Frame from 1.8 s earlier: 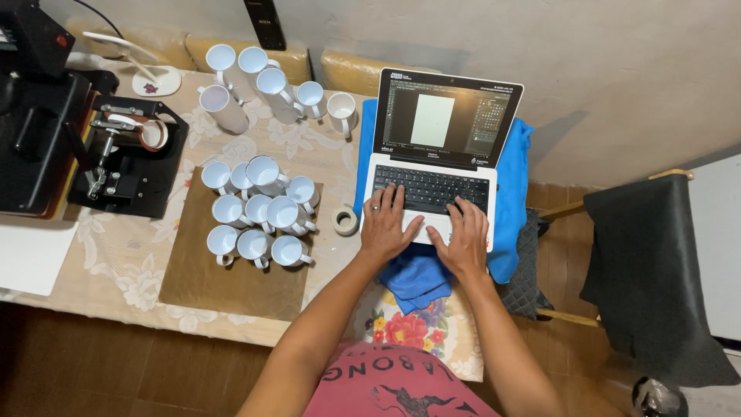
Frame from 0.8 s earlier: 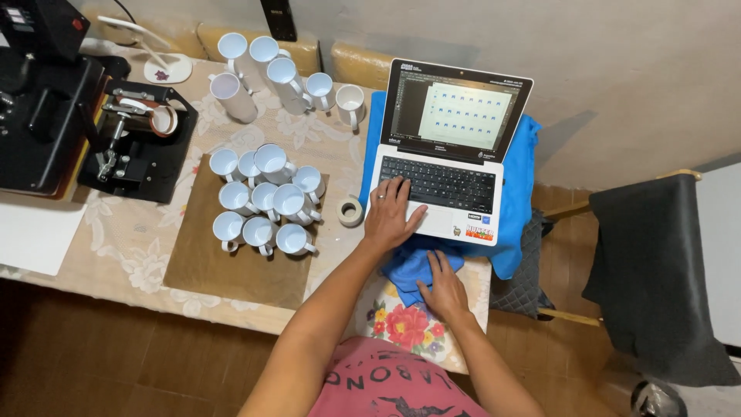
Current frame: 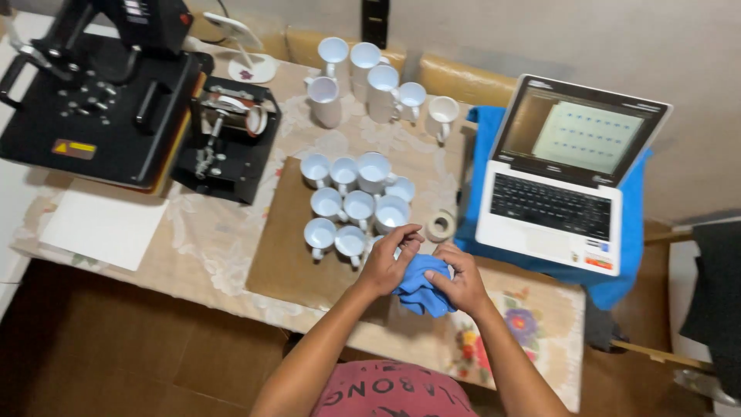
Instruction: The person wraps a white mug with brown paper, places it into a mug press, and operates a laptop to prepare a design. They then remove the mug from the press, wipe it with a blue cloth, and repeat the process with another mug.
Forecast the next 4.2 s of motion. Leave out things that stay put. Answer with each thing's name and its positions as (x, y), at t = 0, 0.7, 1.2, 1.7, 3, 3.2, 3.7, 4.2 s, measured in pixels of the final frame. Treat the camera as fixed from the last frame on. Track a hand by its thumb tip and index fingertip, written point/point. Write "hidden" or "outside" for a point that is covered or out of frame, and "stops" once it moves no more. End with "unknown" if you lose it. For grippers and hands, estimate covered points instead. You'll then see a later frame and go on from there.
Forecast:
blue cloth: (423, 286) (200, 170) (224, 176) (226, 172) (280, 127) (277, 145) (256, 161) (275, 186)
white mug: (243, 118) (243, 118) (243, 118) (243, 118) (272, 144) (277, 148) (261, 158) (266, 185)
brown paper wrap: (234, 117) hidden hidden hidden hidden (292, 152) (286, 154) (295, 173)
mug press lever with black grip: (196, 125) (196, 125) (206, 117) (182, 214) (219, 201) (213, 211) stops
left hand: (417, 243)/(421, 228) (204, 180)/(206, 175) (212, 97)/(223, 106) (222, 192)/(237, 204) (242, 212)/(249, 212) (247, 175)/(253, 172) (252, 152)/(266, 147) (268, 174)/(274, 170)
right hand: (424, 271)/(432, 273) (228, 183)/(260, 158) (249, 184)/(250, 167) (253, 179)/(251, 168) (317, 156)/(317, 142) (317, 172)/(316, 160) (296, 188)/(300, 182) (291, 215)/(308, 199)

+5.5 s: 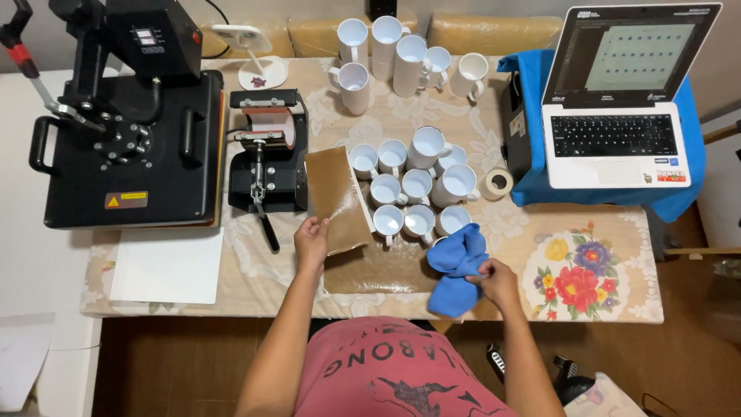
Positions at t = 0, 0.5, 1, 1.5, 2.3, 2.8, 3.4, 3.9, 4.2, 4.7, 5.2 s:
blue cloth: (457, 268) (522, 231) (513, 234) stops
white mug: (411, 56) (411, 56) (411, 56) (419, 63) (341, 167) (345, 167) (287, 181) (225, 163) (247, 160) (275, 134) (296, 145)
brown paper wrap: (337, 199) (345, 230) (345, 225) (353, 218) (321, 178) (345, 186) (292, 184) (237, 170) (259, 170) (284, 147) (304, 155)
left hand: (326, 219)/(322, 217) (338, 242)/(335, 242) (337, 237)/(330, 235) (353, 223)/(341, 230) (303, 176)/(306, 171) (312, 181)/(323, 166) (292, 190)/(284, 160) (256, 196)/(254, 159) (288, 200)/(278, 161) (253, 140)/(225, 98) (210, 88)/(178, 56)
right hand: (467, 279)/(478, 272) (536, 249)/(557, 248) (455, 118)/(460, 115) (426, 85)/(441, 73) (371, 169)/(377, 159) (371, 179)/(387, 169) (310, 177)/(323, 173) (245, 179)/(262, 172) (248, 180)/(275, 168) (289, 149)/(314, 144) (307, 157)/(329, 152)

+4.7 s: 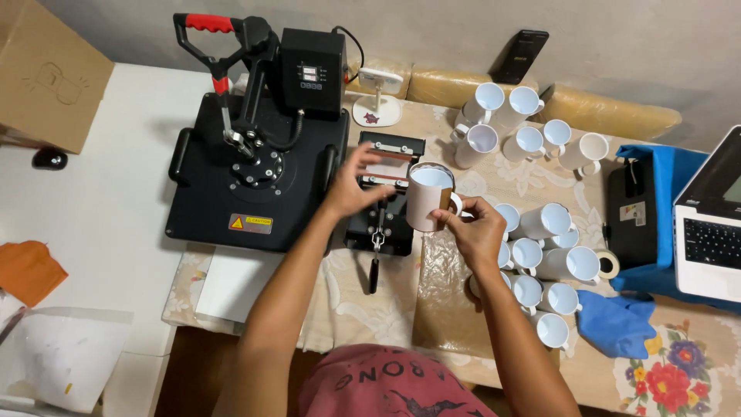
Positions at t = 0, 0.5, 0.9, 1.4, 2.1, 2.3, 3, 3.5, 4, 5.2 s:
white mug: (430, 196) (437, 204) (444, 193) (440, 183) (423, 178) (420, 176) (401, 171) (384, 168) (383, 167) (389, 162)
brown paper wrap: (427, 206) (434, 212) (443, 201) (438, 187) (423, 185) (420, 182) (399, 175) (382, 173) (381, 171) (387, 165)
mug press lever with black grip: (374, 276) (374, 276) (374, 276) (375, 263) (378, 267) (378, 267) (378, 271) (377, 272) (373, 277) (386, 180)
left hand: (392, 191)/(370, 144) (339, 124)/(318, 90) (347, 121)/(328, 97) (388, 266)/(376, 243) (390, 276)/(378, 260) (390, 275)/(379, 259) (388, 282)/(377, 264) (387, 282)/(373, 265) (392, 299)/(368, 264) (395, 176)/(391, 169)
right hand: (435, 210)/(457, 208) (440, 216)/(460, 214) (448, 204)/(469, 200) (446, 191)/(451, 180) (429, 187)/(430, 175) (426, 186)/(427, 175) (411, 178)/(415, 173) (400, 167)/(402, 169) (388, 159)/(385, 166) (396, 172)/(397, 162)

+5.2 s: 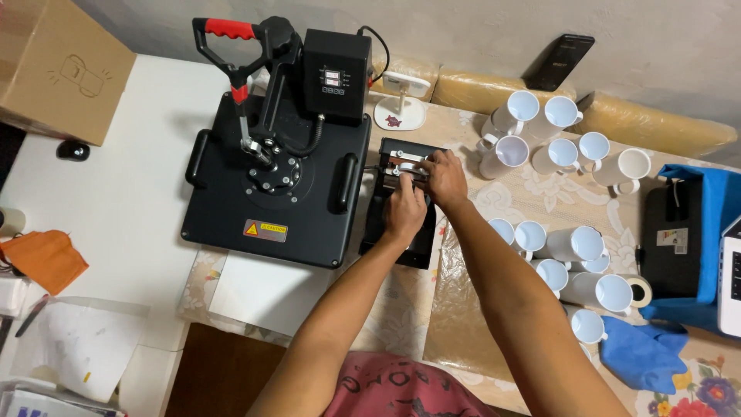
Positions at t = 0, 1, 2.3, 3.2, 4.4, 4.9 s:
blue cloth: (643, 354) (643, 354) (612, 345) outside outside outside
mug press lever with black grip: (405, 191) (406, 184) (397, 204) stops
left hand: (414, 186)/(411, 179) (427, 194)/(424, 158) (607, 335)/(604, 323) outside outside/(732, 269) outside/(734, 269)
right hand: (415, 179)/(417, 169) (439, 202)/(441, 193) (595, 347)/(600, 311) outside outside outside

